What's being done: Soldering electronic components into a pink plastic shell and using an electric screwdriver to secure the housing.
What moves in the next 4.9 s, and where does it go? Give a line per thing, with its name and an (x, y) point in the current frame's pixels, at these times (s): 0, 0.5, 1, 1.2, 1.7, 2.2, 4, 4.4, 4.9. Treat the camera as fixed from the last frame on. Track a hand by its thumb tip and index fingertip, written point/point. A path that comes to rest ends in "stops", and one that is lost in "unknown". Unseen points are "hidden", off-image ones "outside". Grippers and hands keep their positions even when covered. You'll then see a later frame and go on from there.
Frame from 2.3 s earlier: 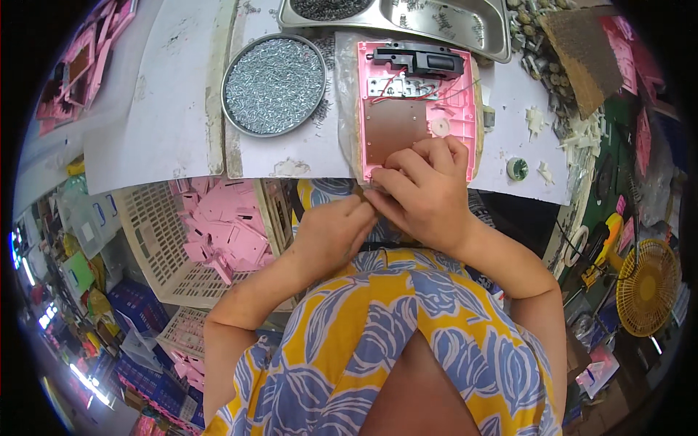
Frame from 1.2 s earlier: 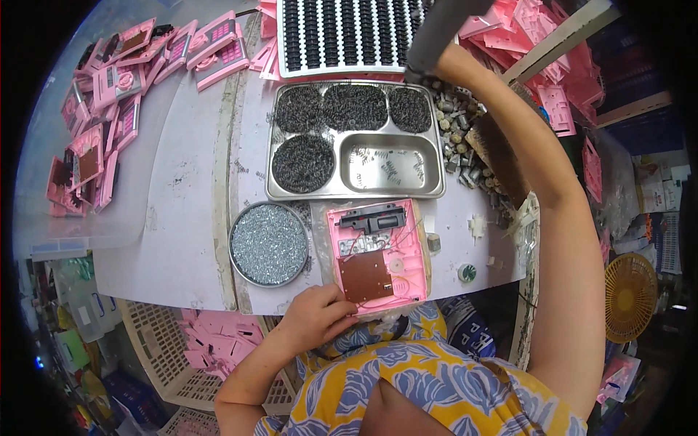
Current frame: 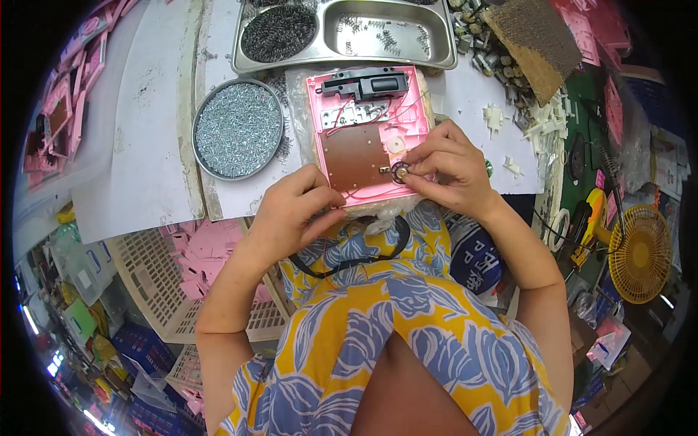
white plastic latch: (493, 116) (493, 116) (491, 98) (499, 106) (500, 105) (416, 26) (408, 145) (401, 144) (402, 152)
small metal spring: hidden hidden hidden hidden hidden (361, 10) (390, 146) (386, 148) (382, 151)
left hand: (338, 217)/(338, 201) (335, 219)/(334, 202) (359, 69)/(361, 57) (374, 39)/(375, 32) (369, 23)/(378, 15) (354, 13)/(352, 8) (380, 183)/(384, 167) (369, 184)/(380, 164) (342, 163)/(355, 142)
right hand: (407, 180)/(419, 173) (410, 180)/(419, 169) (491, 107)/(496, 82) (498, 108)/(503, 91) (487, 112)/(497, 102) (413, 43)/(411, 29) (421, 155)/(415, 135) (413, 156)/(408, 139) (480, 78)/(481, 73)

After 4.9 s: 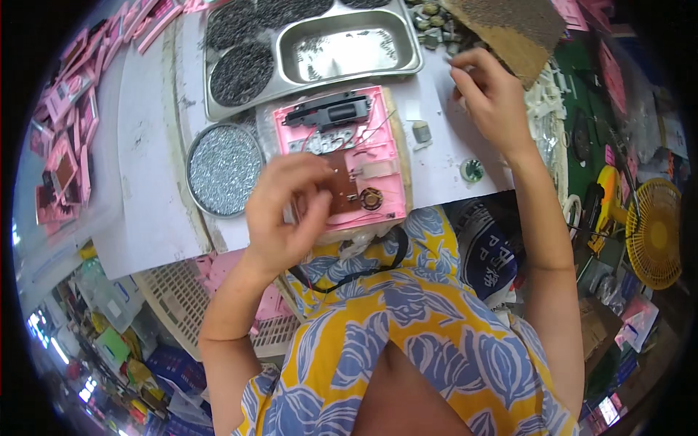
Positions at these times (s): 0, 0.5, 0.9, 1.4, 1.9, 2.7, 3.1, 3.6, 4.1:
small silver motor: (456, 65) (426, 189) (513, 158) (523, 149) (474, 167) (413, 203) (411, 215) (402, 222) (414, 199)
left hand: (318, 191)/(323, 171) (418, 202)/(421, 177) (451, 18)/(447, 14) outside (372, 180)/(380, 169) (396, 224)/(384, 193) (387, 226)/(377, 203) (382, 231)/(379, 219) (377, 143)/(372, 131)
right hand: (452, 71)/(453, 63) (443, 208)/(451, 203) (525, 175)/(511, 129) (524, 164)/(519, 132) (478, 179)/(471, 155) (414, 223)/(402, 177) (403, 232)/(405, 188) (416, 231)/(405, 216) (426, 209)/(423, 188)

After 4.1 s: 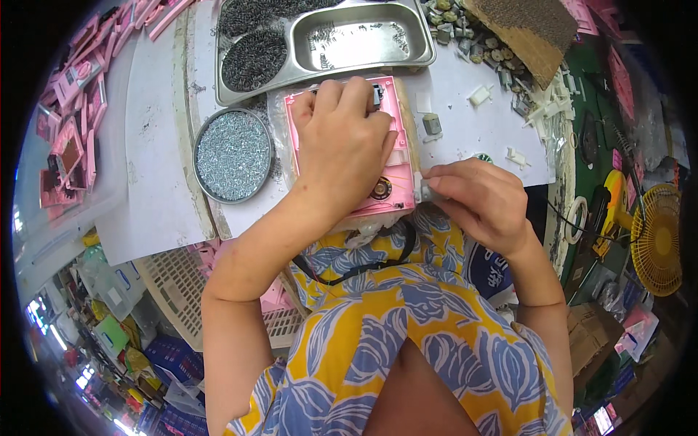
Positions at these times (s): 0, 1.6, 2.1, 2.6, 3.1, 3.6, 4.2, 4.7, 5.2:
small silver motor: (424, 190) (388, 125) hidden hidden hidden hidden hidden hidden hidden
thin red wire: hidden (316, 119) (316, 148) (333, 105) (340, 107) (333, 112) (352, 110) (336, 114) (341, 110)
left hand: (389, 133)/(385, 122) (336, 143)/(327, 138) (324, 152)/(317, 140) (325, 151)/(319, 134) (341, 142)/(338, 127) (329, 138)/(329, 127) (335, 146)/(343, 120) (330, 144)/(334, 124) (332, 142)/(333, 130)
right hand: (436, 201)/(434, 178) (398, 133)/(395, 114) (355, 143)/(358, 132) (356, 139)/(359, 129) (367, 133)/(381, 123) (377, 140)/(380, 129) stops

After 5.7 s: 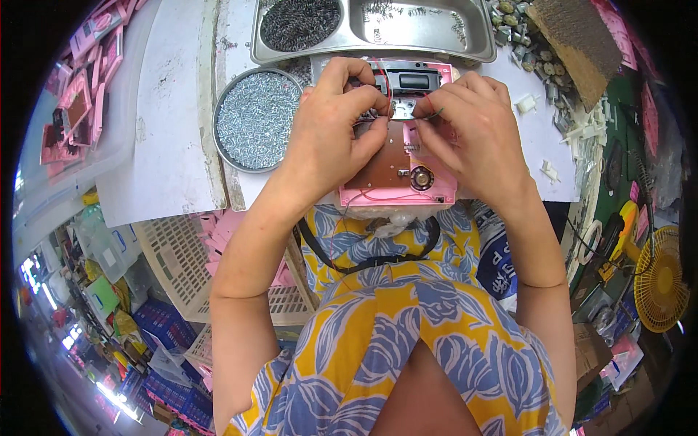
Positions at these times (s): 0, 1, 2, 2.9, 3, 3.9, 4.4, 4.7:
thin red wire: (387, 90) (390, 88) (411, 107) hidden hidden hidden hidden hidden
left hand: (377, 119)/(379, 107) (394, 113)/(389, 103) (385, 105)/(380, 104) (375, 121)/(374, 114) (376, 120)/(374, 112) (373, 120)/(370, 116) (414, 137)/(425, 105) (423, 141)/(429, 141)
right hand: (424, 124)/(429, 115) (420, 113)/(430, 104) (404, 123)/(423, 117) (420, 115)/(428, 108) (420, 117)/(429, 110) (405, 99)/(412, 96) (437, 129)/(442, 117) (446, 161)/(449, 145)

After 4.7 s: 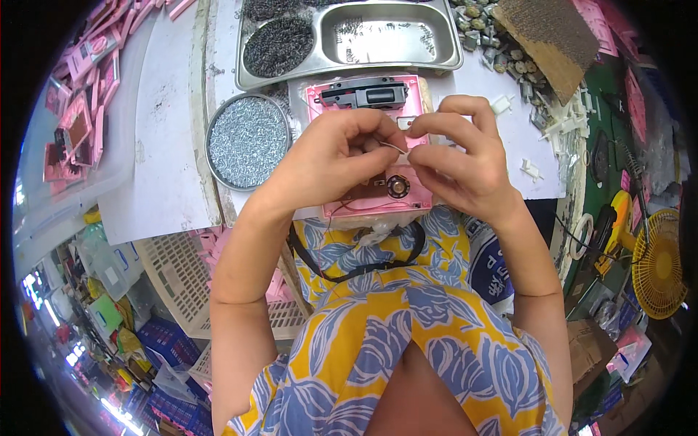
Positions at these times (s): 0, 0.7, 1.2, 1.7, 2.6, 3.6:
black soldering iron: (631, 161) (631, 161) (586, 164) (499, 173) (495, 176) (510, 171)
left hand: (393, 152)/(400, 151) (353, 142)/(349, 141) (381, 146)/(380, 141) (396, 140)/(392, 130) (400, 139)/(393, 128) (404, 124)/(404, 110)
right hand: (418, 168)/(416, 152) (635, 209)/(635, 210) (646, 256)/(638, 250) (481, 187)/(495, 165) (473, 186)/(488, 164) (487, 176)/(503, 155)

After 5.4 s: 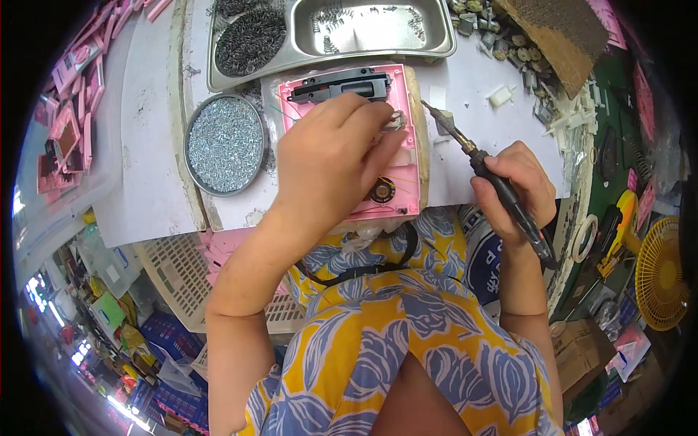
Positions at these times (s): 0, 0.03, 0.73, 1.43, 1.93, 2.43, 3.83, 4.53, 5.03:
black soldering iron: (499, 185) (502, 185) (529, 163) (407, 99) (488, 163) (461, 169) (453, 163) (453, 162) (458, 169)
thin red wire: hidden hidden (322, 120) (355, 114) (351, 112) (349, 108) stops
left hand: (386, 129)/(379, 114) (385, 131)/(376, 114) (302, 138)/(301, 121) (357, 122)/(360, 114) (345, 123)/(335, 116) (341, 116)/(330, 111) stops
right hand: (471, 176)/(491, 158) (473, 175)/(492, 157) (499, 152)/(524, 125) (367, 111)/(357, 51) (447, 151)/(469, 115) (426, 161)/(437, 138) (423, 155)/(425, 137) (420, 154)/(425, 133) (425, 163)/(432, 141)

